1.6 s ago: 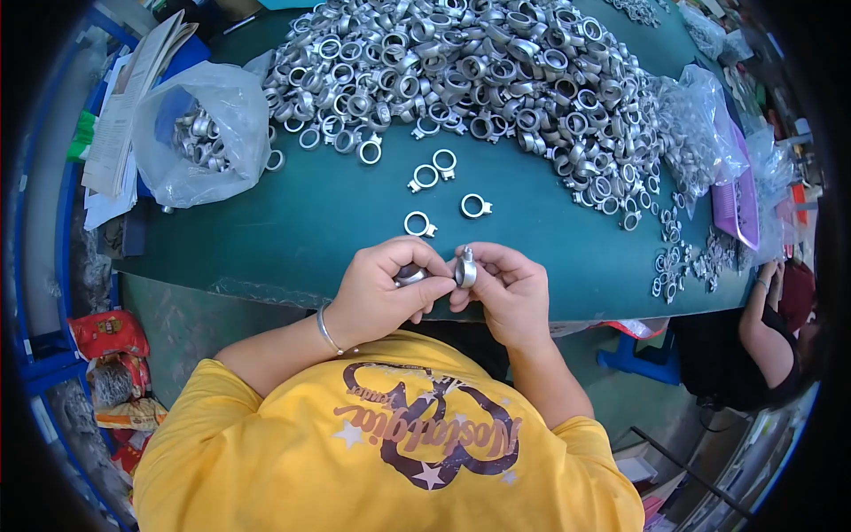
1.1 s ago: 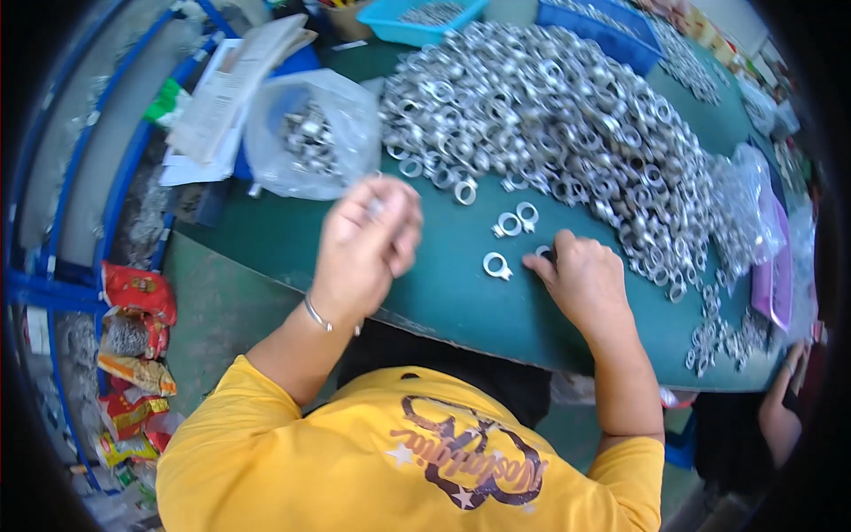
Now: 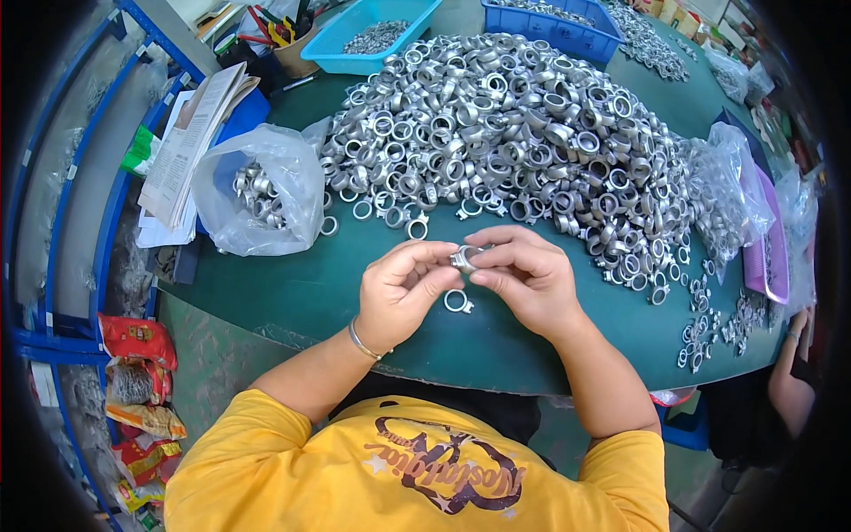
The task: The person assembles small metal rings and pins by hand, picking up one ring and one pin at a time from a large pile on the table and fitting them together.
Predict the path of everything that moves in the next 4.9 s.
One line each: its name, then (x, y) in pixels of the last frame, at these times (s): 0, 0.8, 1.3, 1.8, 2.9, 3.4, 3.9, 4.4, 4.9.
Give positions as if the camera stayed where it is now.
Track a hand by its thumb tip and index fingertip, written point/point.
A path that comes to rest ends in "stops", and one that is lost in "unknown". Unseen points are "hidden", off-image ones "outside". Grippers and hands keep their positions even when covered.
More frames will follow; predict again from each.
silver metal ring: (465, 258) (468, 273) (413, 252) hidden hidden hidden hidden hidden hidden
silver metal ring: (483, 242) (483, 242) (483, 242) (493, 245) (476, 252) (286, 192) hidden hidden hidden
silver metal ring: (466, 256) (466, 256) (466, 256) (466, 256) (466, 256) (466, 256) (483, 257) (469, 250) (473, 260)
left hand: (452, 272)/(453, 253) (458, 278)/(452, 260) (409, 256)/(404, 242) (460, 248)/(450, 219) (465, 261)/(461, 220) (281, 193)/(278, 178) (459, 255)/(449, 211) (462, 268)/(461, 236) (458, 271)/(461, 240)
right hand: (474, 278)/(475, 262) (469, 286)/(478, 275) (499, 250)/(497, 245) (495, 254)/(497, 235) (489, 267)/(494, 245) (494, 249)/(489, 238) (477, 268)/(493, 239) (480, 267)/(489, 248) (481, 267)/(486, 252)

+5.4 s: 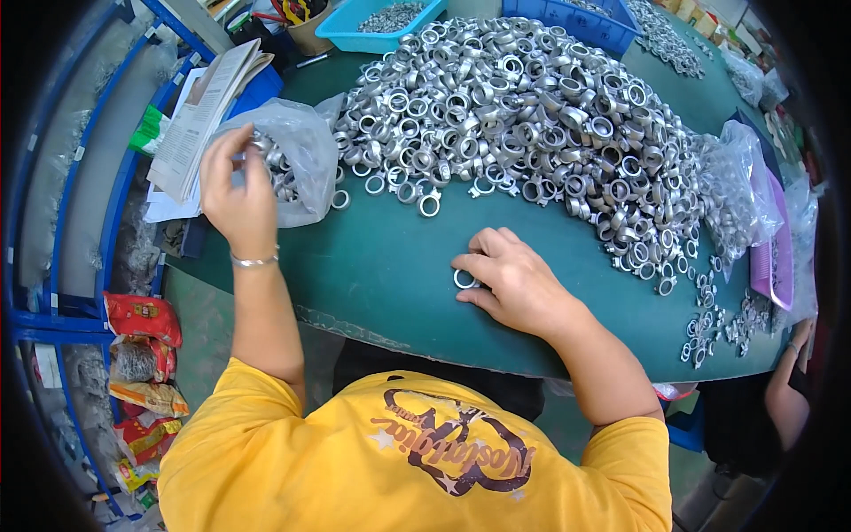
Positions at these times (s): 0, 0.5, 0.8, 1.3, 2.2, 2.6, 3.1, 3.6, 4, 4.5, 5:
silver metal ring: (465, 277) (478, 232) (469, 231) (477, 234) hidden hidden hidden hidden hidden hidden hidden
silver metal ring: (429, 206) (429, 206) (429, 206) (429, 206) (429, 206) (433, 210) (470, 232) (481, 243) (485, 250) (485, 245) (489, 235)
left hand: (248, 150)/(248, 127) (481, 245)/(479, 220) (469, 239)/(468, 209) (474, 249)/(465, 200) (281, 162)/(274, 156) (431, 205)/(426, 197) (459, 238)/(460, 222) (472, 260)/(469, 221) (479, 267)/(472, 251) (477, 264)/(473, 252) (469, 252)/(465, 244)
right hand: (471, 289)/(464, 260) (482, 249)/(485, 217) (494, 247)/(500, 207) (491, 240)/(486, 223) (483, 241)/(468, 248) (481, 244)/(470, 246) (479, 249)/(476, 237) (482, 244)/(473, 237) (488, 243)/(484, 231) (500, 227)/(481, 233) (492, 241)/(493, 224)

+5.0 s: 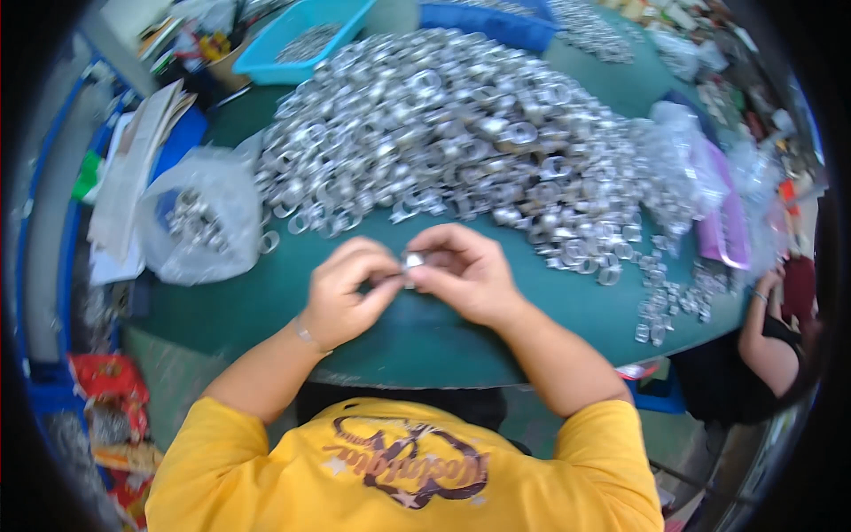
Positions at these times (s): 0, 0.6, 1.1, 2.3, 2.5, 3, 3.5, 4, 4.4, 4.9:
silver metal ring: hidden hidden hidden (493, 272) (462, 323) (464, 349) (475, 351) (431, 354) (431, 333) (431, 345)
silver metal ring: hidden hidden hidden (487, 301) (487, 301) (487, 301) (487, 301) (492, 299) (464, 333) (463, 349)
left hand: (397, 279)/(392, 272) (365, 243)/(363, 233) (414, 224)/(388, 147) (455, 317)/(456, 301) (448, 340)/(452, 324) (446, 364)/(448, 355) (451, 349)/(454, 344) (453, 329)/(456, 346) (453, 348)/(457, 344) (453, 362)/(454, 354)
right hand: (417, 266)/(416, 249) (637, 130)/(641, 119) (391, 189)/(397, 141) (494, 286)/(499, 283) (463, 341)/(466, 335) (489, 344)/(477, 327) (481, 366)/(493, 335) (499, 316)/(503, 307) (467, 348)/(474, 344) (483, 339)/(484, 325)

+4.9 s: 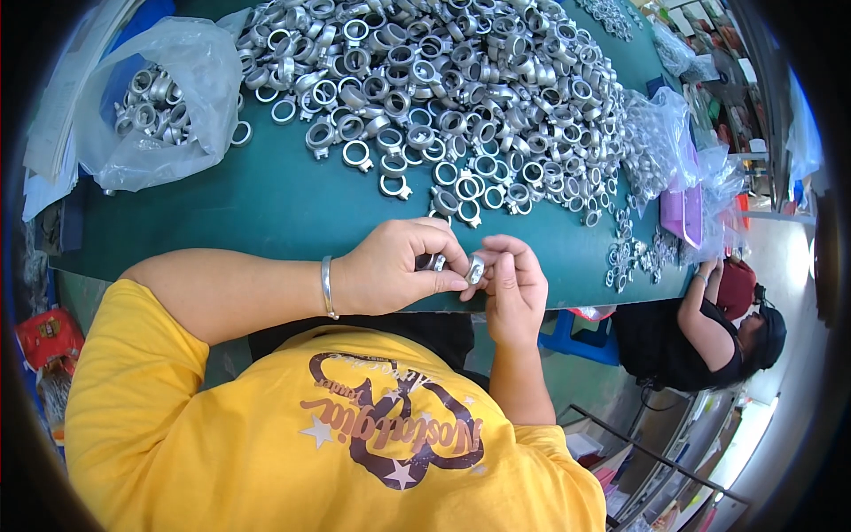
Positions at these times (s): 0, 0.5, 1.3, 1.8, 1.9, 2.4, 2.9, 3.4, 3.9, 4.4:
silver metal ring: (436, 263) (431, 258) (424, 249) (421, 259) (421, 259) (417, 243) (424, 248) (416, 239) (416, 245) (409, 234)
silver metal ring: (475, 270) (466, 268) (438, 250) (437, 257) (437, 258) (432, 244) (432, 242) (432, 240) (430, 246) (423, 236)
silver metal ring: (468, 210) (468, 210) (474, 251) (478, 258) (476, 259) (470, 262) hidden hidden hidden hidden
silver metal ring: (445, 202) (445, 202) (445, 202) (445, 202) (445, 202) (445, 202) (467, 197) (483, 239) (473, 253) (475, 250)
left hand: (461, 284)/(461, 276) (458, 242)/(464, 265) (463, 272)/(465, 260) (461, 279)/(460, 268) (463, 283)/(460, 268) (454, 251)/(463, 253) (461, 273)/(456, 269) (464, 260)/(458, 253) (463, 268)/(463, 253) (453, 248)/(460, 239)
right hand: (488, 262)/(487, 247) (482, 283)/(486, 283) (476, 263)/(486, 255) (468, 279)/(502, 261) (465, 279)/(501, 262) (462, 283)/(482, 280) (474, 199)/(484, 191) (484, 237)/(475, 224) (480, 247)/(487, 234) (484, 261)/(500, 265)

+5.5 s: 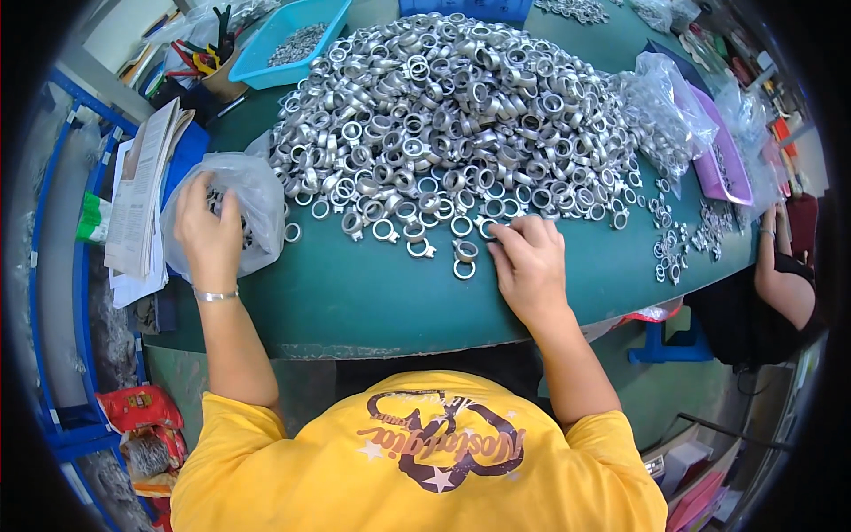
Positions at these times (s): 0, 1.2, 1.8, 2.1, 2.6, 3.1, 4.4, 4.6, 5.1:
silver metal ring: (489, 230) (484, 271) (476, 274) (474, 278) (475, 278) (473, 281) (415, 256) (419, 267) (419, 269)
silver metal ring: (465, 249) (465, 249) (465, 249) (465, 249) (465, 249) (465, 249) (475, 252) (477, 260) (482, 266)
left hand: (225, 189)/(213, 175) (462, 284)/(461, 270) (463, 277)/(469, 265) (462, 278)/(471, 266) (463, 280)/(469, 268) (466, 290)/(477, 270) (456, 255)/(458, 254) (461, 274)/(462, 266) (459, 273)/(460, 266)
right hand: (499, 246)/(499, 235) (488, 284)/(489, 255) (479, 287)/(481, 272) (470, 296)/(475, 281) (468, 299)/(474, 286) (458, 305)/(476, 291) (469, 270)/(477, 264) (471, 270)/(477, 265) (486, 278)/(485, 250)

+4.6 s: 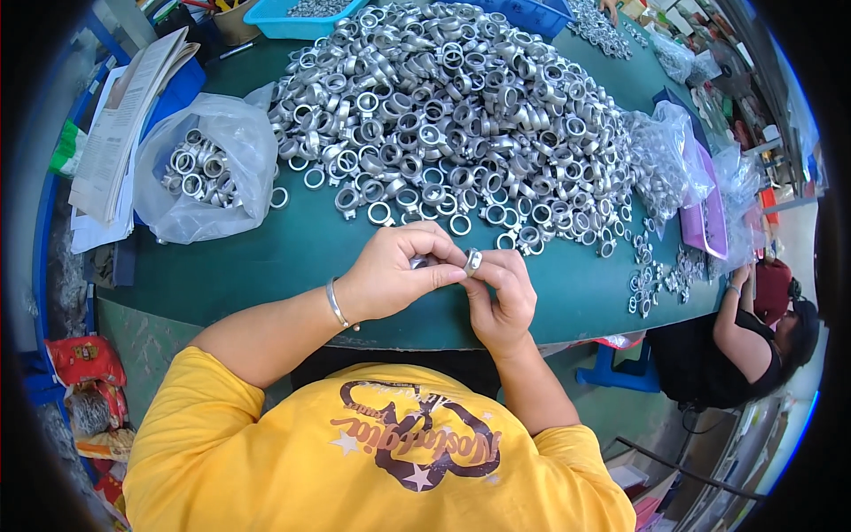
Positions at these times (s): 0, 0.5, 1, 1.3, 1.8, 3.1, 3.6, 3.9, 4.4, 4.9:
silver metal ring: (419, 261) (418, 263) (407, 258) (413, 244) (418, 269) (416, 254) (439, 284) (421, 268) (433, 267) (432, 283)
silver metal ring: hidden hidden (455, 267) (456, 264) (467, 262) (464, 327) hidden hidden hidden hidden
silver metal ring: (507, 242) (507, 242) (507, 242) (507, 242) (507, 242) (507, 242) (507, 242) (504, 242) (478, 265) (481, 281)
left hand: (457, 274)/(459, 266) (455, 273)/(457, 266) (437, 223)/(436, 228) (449, 249)/(442, 249) (457, 279)/(454, 268) (451, 267)/(458, 248) (467, 302)/(463, 290) (447, 234)/(448, 249) (468, 284)/(468, 274) (466, 299)/(469, 288)
right hand: (465, 271)/(474, 268) (482, 282)/(485, 254) (480, 264)/(485, 255) (466, 264)/(468, 260) (485, 251)/(473, 237) (489, 230)/(486, 222) (503, 255)/(513, 249) (494, 253)/(503, 248) (475, 278)/(484, 271) (505, 265)/(485, 255)

